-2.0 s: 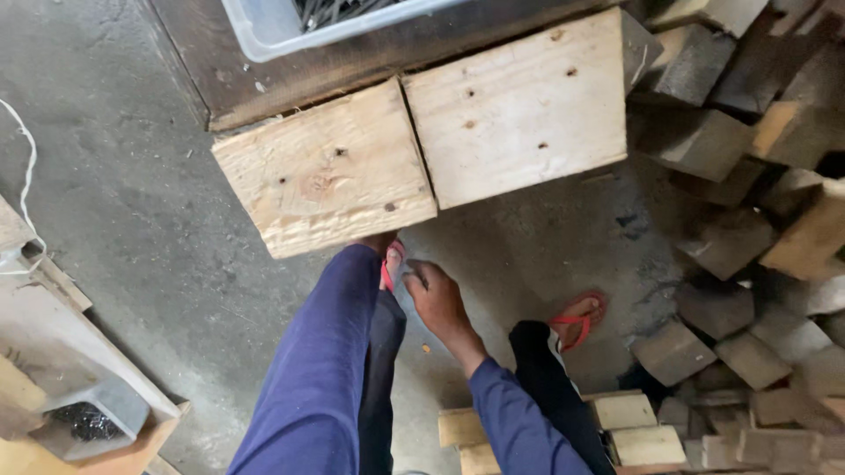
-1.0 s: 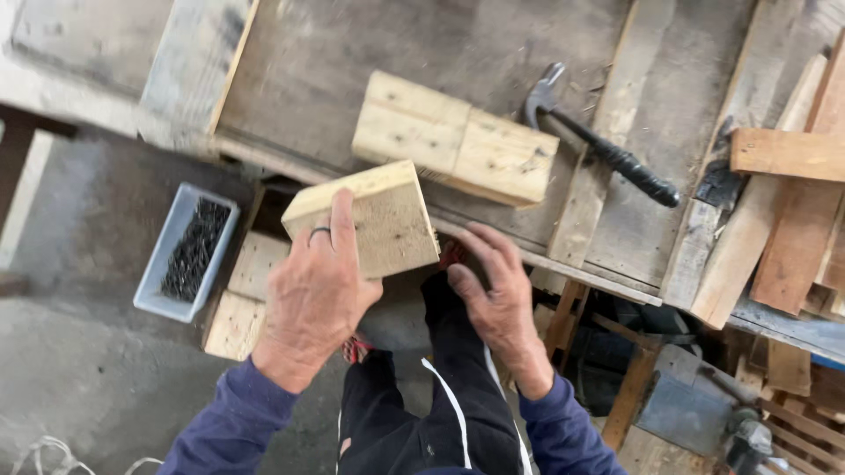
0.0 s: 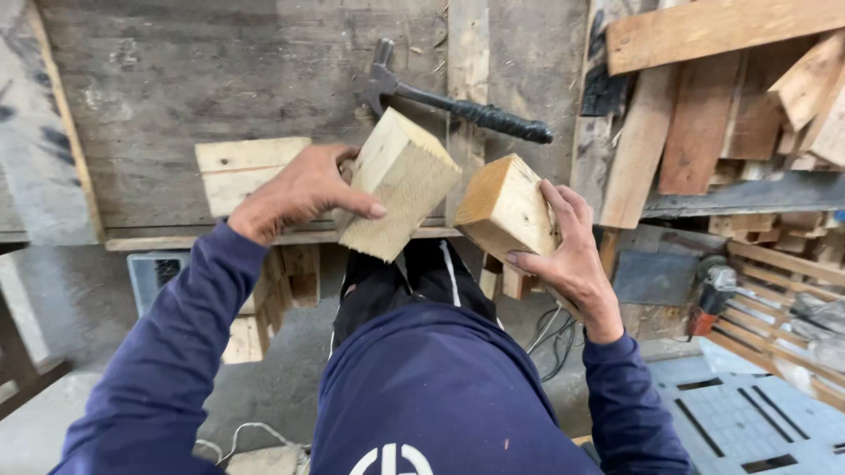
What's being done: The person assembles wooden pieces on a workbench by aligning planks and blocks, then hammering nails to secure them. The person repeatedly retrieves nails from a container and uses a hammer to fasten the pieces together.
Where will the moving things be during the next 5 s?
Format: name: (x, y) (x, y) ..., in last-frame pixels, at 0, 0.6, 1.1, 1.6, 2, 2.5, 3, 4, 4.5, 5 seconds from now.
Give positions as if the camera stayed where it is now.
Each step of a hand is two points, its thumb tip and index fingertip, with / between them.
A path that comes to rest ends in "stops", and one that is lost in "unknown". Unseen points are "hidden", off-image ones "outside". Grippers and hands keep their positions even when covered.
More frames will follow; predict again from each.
pale wooden block: (397, 183) (305, 130) (530, 196) (539, 201) (545, 211) stops
pale wooden block with rough grain: (508, 211) (361, 181) (361, 181) (361, 181) (361, 181) (354, 187) (400, 209) (446, 203) stops
pale wooden block with a seam: (246, 172) (246, 172) (246, 172) (246, 172) (246, 172) (260, 186) (243, 216) (250, 223) stops
long brown wooden plank: (726, 26) (726, 26) (726, 26) (726, 26) (726, 26) (726, 26) (726, 26) (726, 26) outside (395, 173)
left hand: (382, 212)/(364, 153) (313, 206)/(241, 102) (519, 218)/(532, 158) (546, 231)/(547, 169) (315, 213)/(271, 140) (262, 194)/(260, 142) (301, 257)/(266, 163) (584, 145)/(585, 136) (673, 55)/(650, 26) (385, 183)/(381, 186)
right hand: (510, 259)/(545, 181) (391, 221)/(395, 156) (554, 243)/(574, 217) (567, 229)/(590, 191) (447, 228)/(438, 180) (383, 221)/(352, 154) (424, 241)/(402, 176) (770, 36)/(736, 35) (683, 76)/(728, 16) (590, 187)/(614, 163)

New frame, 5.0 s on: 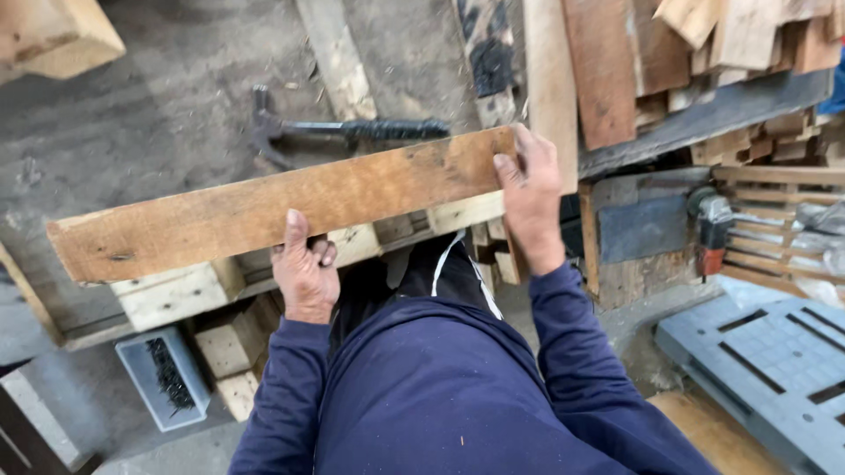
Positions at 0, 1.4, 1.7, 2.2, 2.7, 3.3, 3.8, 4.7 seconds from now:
pale wooden block: (466, 211) (464, 171) (468, 172) (490, 165) (491, 164) (494, 161) (478, 166) (478, 166)
long brown wooden plank: (291, 205) (338, 240) (330, 234) (336, 233) (339, 235) (338, 233) (341, 233) (333, 240)
claw hammer with black grip: (346, 129) (346, 129) (346, 129) (346, 129) (346, 129) (346, 129) (346, 129) (463, 103)
left hand: (291, 215)/(292, 219) (398, 250)/(372, 201) (389, 246)/(370, 195) (474, 220)/(464, 164) (471, 220)/(463, 163) (473, 217)/(463, 163) (442, 168)/(431, 132) (441, 163)/(432, 145)
right hand: (499, 160)/(515, 130) (477, 220)/(489, 140) (477, 224)/(488, 136) (475, 221)/(488, 140) (475, 223)/(488, 141) (477, 219)/(490, 139) (513, 196)/(502, 136) (489, 153)/(488, 125)

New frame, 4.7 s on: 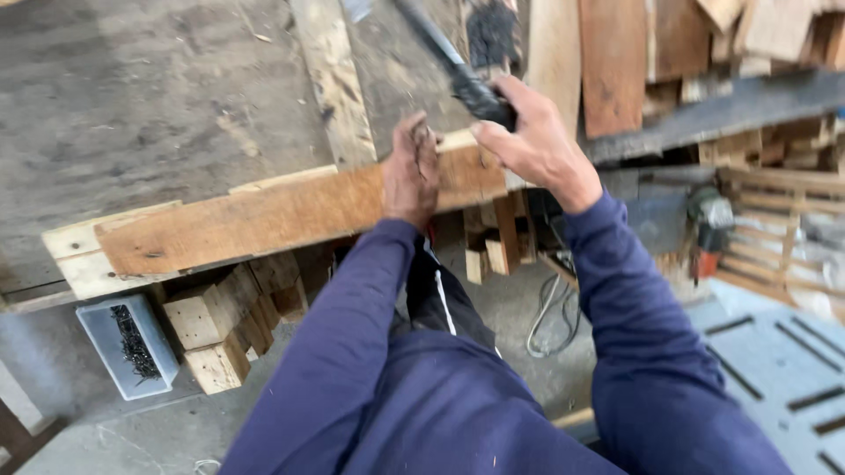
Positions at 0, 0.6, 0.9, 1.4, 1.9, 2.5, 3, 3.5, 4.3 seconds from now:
claw hammer with black grip: (456, 69) (506, 289) (493, 271) (513, 283) (504, 271) (543, 265) (496, 264) (500, 268) (590, 256)
dark steel nail: hidden (477, 155) (488, 175) (490, 184) (484, 184) (484, 184) hidden hidden hidden
left hand: (429, 138)/(421, 118) (471, 159)/(469, 150) (485, 181)/(488, 171) (485, 190)/(488, 184) (436, 147)/(447, 99) (434, 144)/(451, 93) (432, 142)/(440, 79) (434, 135)/(438, 77) (434, 136)/(431, 75)
right hand: (481, 130)/(483, 98) (462, 326)/(469, 326) (463, 307)/(470, 308) (493, 322)/(491, 323) (491, 303)/(487, 311) (524, 303)/(510, 303) (493, 289)/(490, 304) (497, 296)/(492, 308) (545, 285)/(523, 284)

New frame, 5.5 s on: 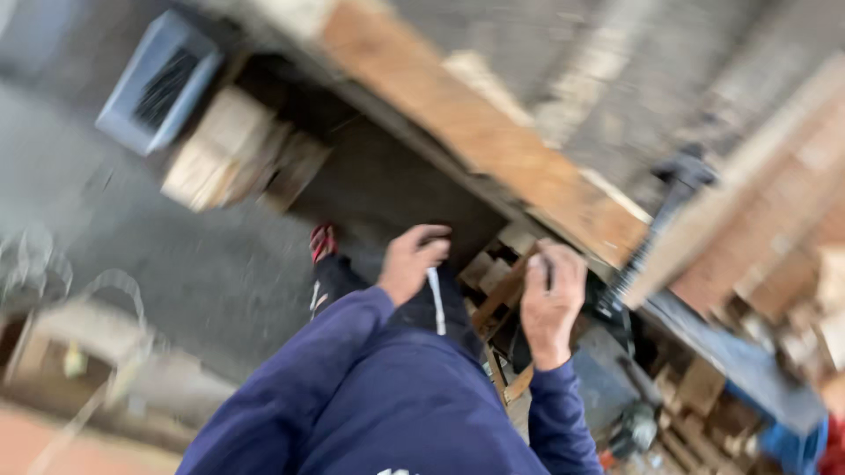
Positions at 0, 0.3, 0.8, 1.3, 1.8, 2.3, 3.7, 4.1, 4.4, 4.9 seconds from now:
handful of dark nails: hidden hidden hidden hidden hidden hidden (115, 89) (140, 94) (146, 105) (142, 119)
left hand: (443, 244)/(446, 230) (352, 240)/(357, 228) (170, 164)/(171, 154) (140, 74)/(130, 66) (150, 74)/(146, 68) (121, 60)/(119, 58) (68, 77)/(99, 70) (96, 82)/(125, 76) (107, 85)/(132, 85) (100, 97)/(117, 92)
right hand: (533, 265)/(543, 253) (346, 256)/(337, 244) (142, 134)/(140, 125) (115, 57)/(99, 23) (126, 76)/(103, 38) (118, 65)/(104, 55) (108, 65)/(111, 60) (115, 74)/(117, 73) (113, 90)/(116, 84) (95, 73)/(108, 69)

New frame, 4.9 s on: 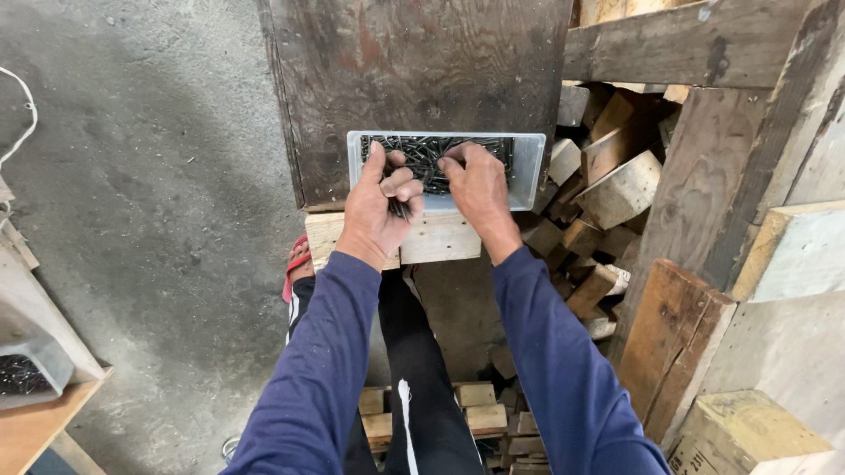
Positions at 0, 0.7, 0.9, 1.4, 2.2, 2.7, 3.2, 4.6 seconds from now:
handful of dark nails: (397, 202) (396, 209) (398, 216) (464, 375) outside outside outside outside
left hand: (375, 118)/(404, 143) (374, 131)/(396, 155) (384, 146)/(405, 159) (491, 278)/(483, 282) outside outside outside outside
right hand: (421, 126)/(432, 123) (421, 152)/(425, 141) (410, 154)/(418, 148) (508, 279)/(502, 270) outside outside outside outside

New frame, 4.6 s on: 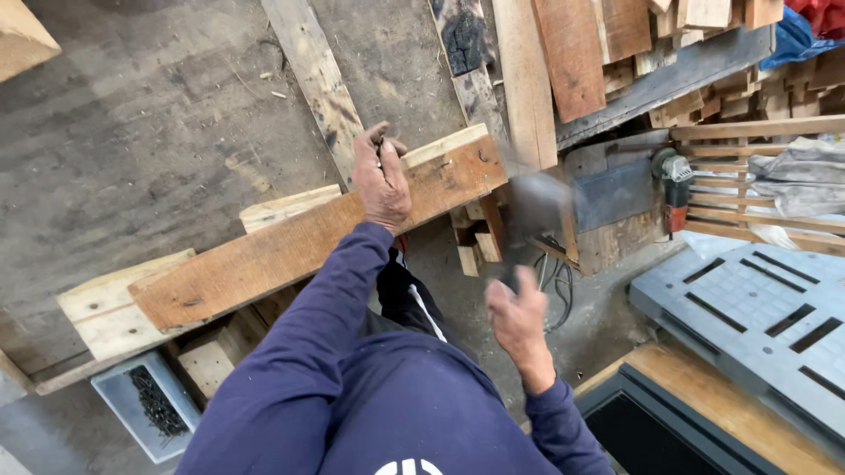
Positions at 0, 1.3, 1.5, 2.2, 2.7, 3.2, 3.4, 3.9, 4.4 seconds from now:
pale wooden block with a seam: (112, 306) (112, 306) (112, 306) (112, 306) (112, 306) (112, 306) (112, 306) (112, 306) (174, 278)
long brown wooden plank: (319, 235) (322, 237) (322, 236) (315, 235) (327, 211) (336, 209) (342, 211) (367, 201) (377, 192)
claw hammer with black grip: (522, 244) (587, 189) (721, 343) (489, 228) (529, 113) (510, 130) stops
handful of dark nails: (379, 145) (379, 146) (379, 148) (368, 146) (327, 164) hidden hidden hidden hidden
left hand: (389, 142)/(390, 125) (382, 138)/(382, 128) (385, 138)/(385, 130) (377, 130)/(375, 121) (329, 139)/(339, 143) (183, 297)/(128, 297) (255, 296)/(172, 251) (107, 302)/(68, 293) (166, 305)/(182, 286)
right hand: (501, 281)/(506, 271) (568, 270)/(550, 254) (587, 305)/(561, 270) (495, 259)/(491, 270) (535, 164)/(542, 173) (416, 261)/(414, 244) (344, 262)/(340, 245) (253, 285)/(252, 251) (288, 279)/(243, 276)

